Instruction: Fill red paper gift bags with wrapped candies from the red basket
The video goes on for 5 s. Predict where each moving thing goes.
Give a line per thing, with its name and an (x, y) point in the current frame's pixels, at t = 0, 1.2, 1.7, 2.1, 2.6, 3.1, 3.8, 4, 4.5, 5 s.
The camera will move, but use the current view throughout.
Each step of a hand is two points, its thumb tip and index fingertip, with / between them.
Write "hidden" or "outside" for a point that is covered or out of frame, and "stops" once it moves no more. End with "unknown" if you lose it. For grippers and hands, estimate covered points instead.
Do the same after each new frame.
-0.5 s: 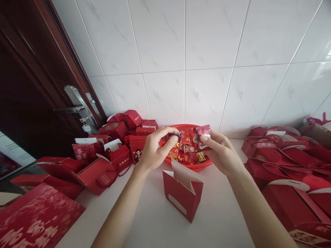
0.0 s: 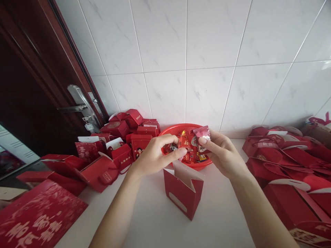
open red paper gift bag: (183, 192) (192, 185) (194, 186) stops
bunch of dark and red wrapped candies: (171, 147) (177, 158) (175, 158) (171, 156) (174, 165) (173, 157) (175, 156) (172, 157) (176, 168) (174, 164)
bunch of pink and red wrapped candies: (202, 136) (202, 145) (203, 144) (208, 144) (210, 144) (205, 145) (202, 144) (208, 140) (206, 142) (207, 143)
red candy with yellow print: hidden hidden (185, 151) (189, 150) (188, 170) hidden hidden hidden hidden hidden
red candy with round white label: hidden hidden hidden hidden hidden hidden (194, 150) (191, 154) (197, 173) hidden
left hand: (185, 147)/(177, 153) (190, 161)/(186, 164) (190, 158)/(188, 158) (187, 147)/(185, 152) (189, 166)/(191, 168) (193, 151)/(193, 147) (192, 146)/(191, 154) (189, 150)/(189, 155) (192, 166)/(196, 167) (193, 161)/(196, 156)
right hand: (199, 137)/(199, 142) (198, 148)/(205, 156) (202, 149)/(202, 153) (205, 147)/(204, 148) (206, 148)/(205, 148) (201, 149)/(205, 154) (198, 146)/(203, 152) (202, 141)/(204, 147) (202, 142)/(203, 147) (202, 146)/(205, 152)

